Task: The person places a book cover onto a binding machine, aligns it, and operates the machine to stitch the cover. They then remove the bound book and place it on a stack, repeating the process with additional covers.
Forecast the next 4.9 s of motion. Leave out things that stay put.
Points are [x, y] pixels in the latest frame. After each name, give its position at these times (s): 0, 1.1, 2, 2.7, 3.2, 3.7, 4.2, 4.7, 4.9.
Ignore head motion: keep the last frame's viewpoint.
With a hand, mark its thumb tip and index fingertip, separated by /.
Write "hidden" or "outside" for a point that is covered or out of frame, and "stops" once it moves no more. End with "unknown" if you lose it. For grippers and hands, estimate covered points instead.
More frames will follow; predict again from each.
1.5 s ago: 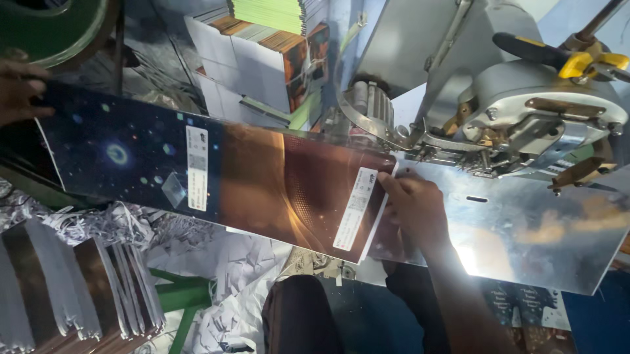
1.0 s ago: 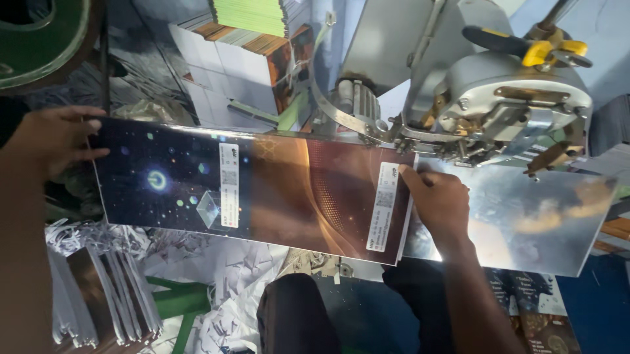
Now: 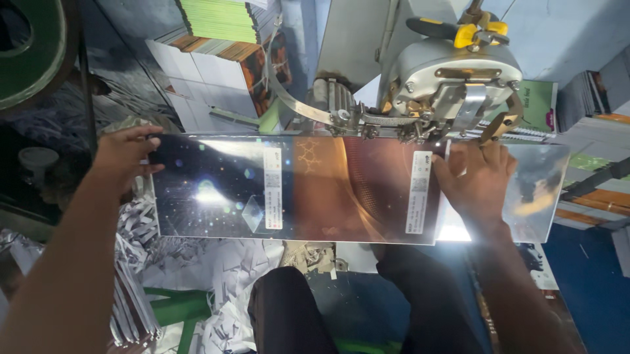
long blue and brown glossy booklet: [293, 189] [300, 188] [339, 190] [358, 191] [372, 188] [392, 189] [405, 191] [417, 192] [424, 192]
left hand: [157, 143]/[162, 131] [163, 142]/[164, 131] [209, 145]/[203, 131] [225, 145]/[220, 131] [239, 142]/[234, 129] [261, 141]/[255, 127] [269, 145]/[264, 131] [280, 146]/[272, 144] [285, 157]/[284, 147]
right hand: [437, 162]/[456, 152] [440, 164]/[448, 138] [481, 166]/[487, 138] [502, 166]/[509, 139] [443, 161]/[458, 131] [450, 164]/[467, 133] [461, 165]/[478, 137] [432, 168]/[444, 136] [437, 171]/[451, 134]

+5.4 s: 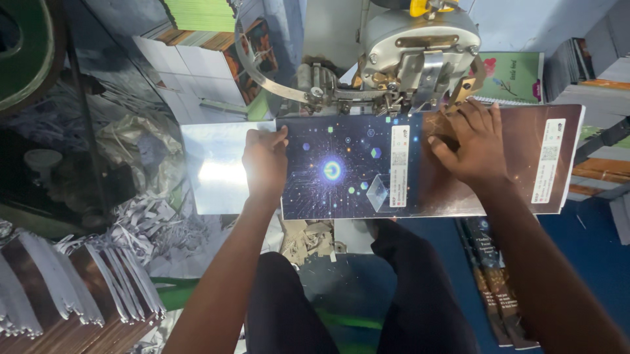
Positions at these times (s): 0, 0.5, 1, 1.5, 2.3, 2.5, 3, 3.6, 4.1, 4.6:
long blue and brown glossy booklet: [421, 164] [435, 164] [454, 166] [461, 164] [500, 162] [510, 162] [519, 162] [519, 163] [552, 170] outside
left hand: [280, 140]/[285, 131] [293, 141]/[299, 132] [316, 144]/[322, 131] [323, 143]/[329, 130] [357, 155]/[360, 127] [365, 158]/[369, 127] [370, 160]/[375, 130] [369, 162]/[373, 133] [370, 165]/[370, 134] [372, 169]/[370, 137]
right hand: [433, 144]/[446, 106] [417, 146]/[432, 107] [425, 150]/[438, 110] [431, 143]/[449, 111] [418, 142]/[433, 107] [426, 143]/[442, 108] [433, 144]/[448, 112] [515, 147]/[490, 110] [552, 153]/[542, 116] outside

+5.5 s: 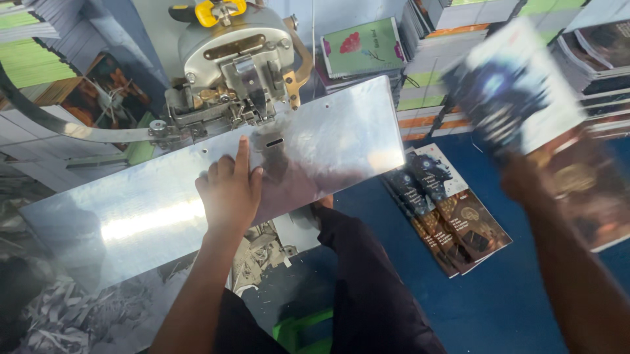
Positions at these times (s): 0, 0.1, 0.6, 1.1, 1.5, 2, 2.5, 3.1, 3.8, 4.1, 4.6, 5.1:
long blue and brown glossy booklet: [546, 143] [491, 182] outside stops
left hand: [260, 173]/[243, 139] [260, 172]/[241, 139] [260, 173]/[242, 140] [258, 177]/[241, 142] [246, 190]/[223, 159] [209, 188]/[210, 178] [163, 195]/[163, 185] [58, 270]/[39, 259] outside outside outside outside
right hand: [503, 166]/[504, 156] [473, 201]/[474, 173] [456, 170]/[465, 149] [408, 129]/[415, 100] [333, 146]/[324, 120] [260, 168]/[249, 146] [196, 176]/[177, 149] [173, 180]/[155, 136] [176, 178]/[158, 137] [175, 178]/[159, 136] [174, 177]/[157, 136] [167, 176]/[152, 142]

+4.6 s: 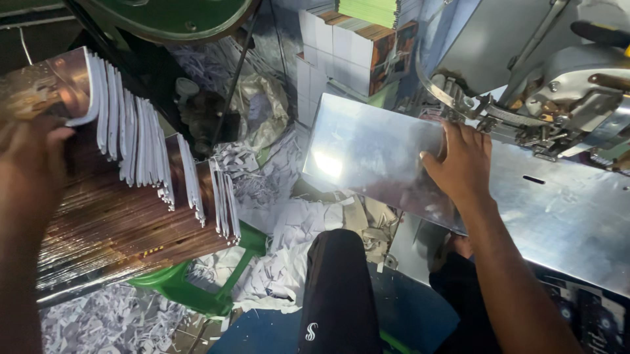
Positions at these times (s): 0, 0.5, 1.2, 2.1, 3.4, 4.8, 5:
long blue and brown glossy booklet: [31, 96] [49, 109] [103, 134] [130, 147] [178, 143] [323, 129] [344, 146]
left hand: [65, 136]/[57, 137] [141, 128]/[126, 130] [317, 163]/[295, 130] [210, 79]/[206, 63] [165, 69]/[140, 75] [122, 100]/[127, 101] [135, 83]/[144, 80]
right hand: [422, 157]/[443, 122] [418, 152]/[435, 123] [292, 115]/[284, 120] [315, 147]/[303, 136] [368, 174]/[353, 165] [494, 216]/[481, 220] [528, 231]/[502, 231]

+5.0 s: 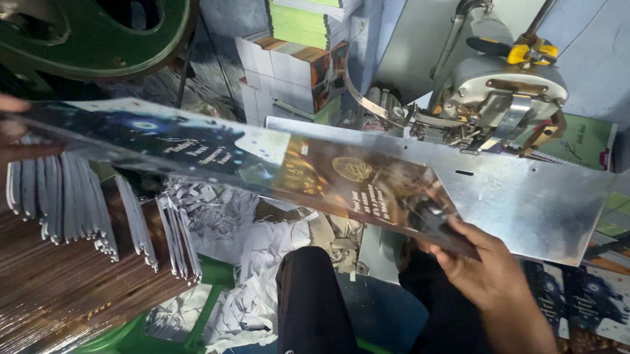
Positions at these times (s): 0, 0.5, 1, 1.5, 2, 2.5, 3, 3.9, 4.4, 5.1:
long blue and brown glossy booklet: [281, 165] [299, 180] [247, 158] [199, 127] [230, 136] [273, 154] [322, 166] [347, 174] [347, 174] [364, 177]
left hand: [56, 126]/[66, 122] [120, 95]/[126, 88] [85, 64]/[95, 57] [78, 74]/[85, 68] [103, 68]/[108, 60] [158, 91]/[160, 81] [217, 110]/[221, 103] [246, 118]/[252, 111] [248, 119]/[255, 111] [261, 122]/[263, 113]
right hand: [460, 219]/[439, 222] [486, 229]/[475, 243] [435, 238]/[422, 244] [358, 194]/[353, 187] [374, 156]/[369, 163] [399, 160]/[404, 172] [451, 169]/[460, 176] [475, 180]/[495, 150] [475, 181]/[493, 150] [492, 185]/[511, 154]

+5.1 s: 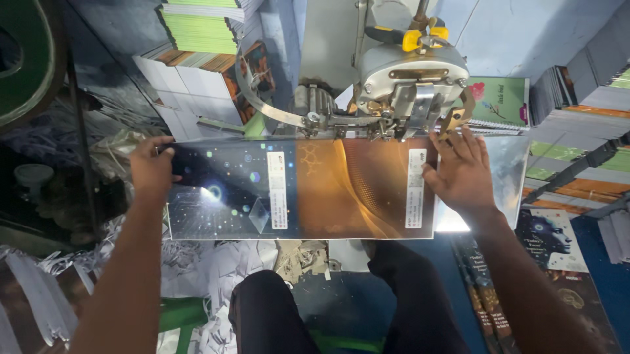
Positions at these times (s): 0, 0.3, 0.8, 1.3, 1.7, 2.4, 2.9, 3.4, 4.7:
long blue and brown glossy booklet: [298, 189] [313, 190] [324, 191] [329, 190] [349, 189] [368, 189] [379, 189] [405, 189] [443, 186]
left hand: [172, 151]/[172, 140] [185, 152]/[182, 141] [200, 156]/[196, 141] [206, 157]/[203, 143] [223, 156]/[220, 141] [241, 156]/[237, 140] [249, 165]/[245, 154] [278, 170]/[276, 155] [318, 173]/[319, 154]
right hand: [424, 170]/[435, 135] [439, 170]/[450, 135] [451, 170]/[463, 133] [458, 169]/[469, 133] [475, 167]/[489, 131] [496, 163]/[512, 130] [458, 150]/[474, 132] [430, 162]/[435, 132] [414, 160]/[422, 132]

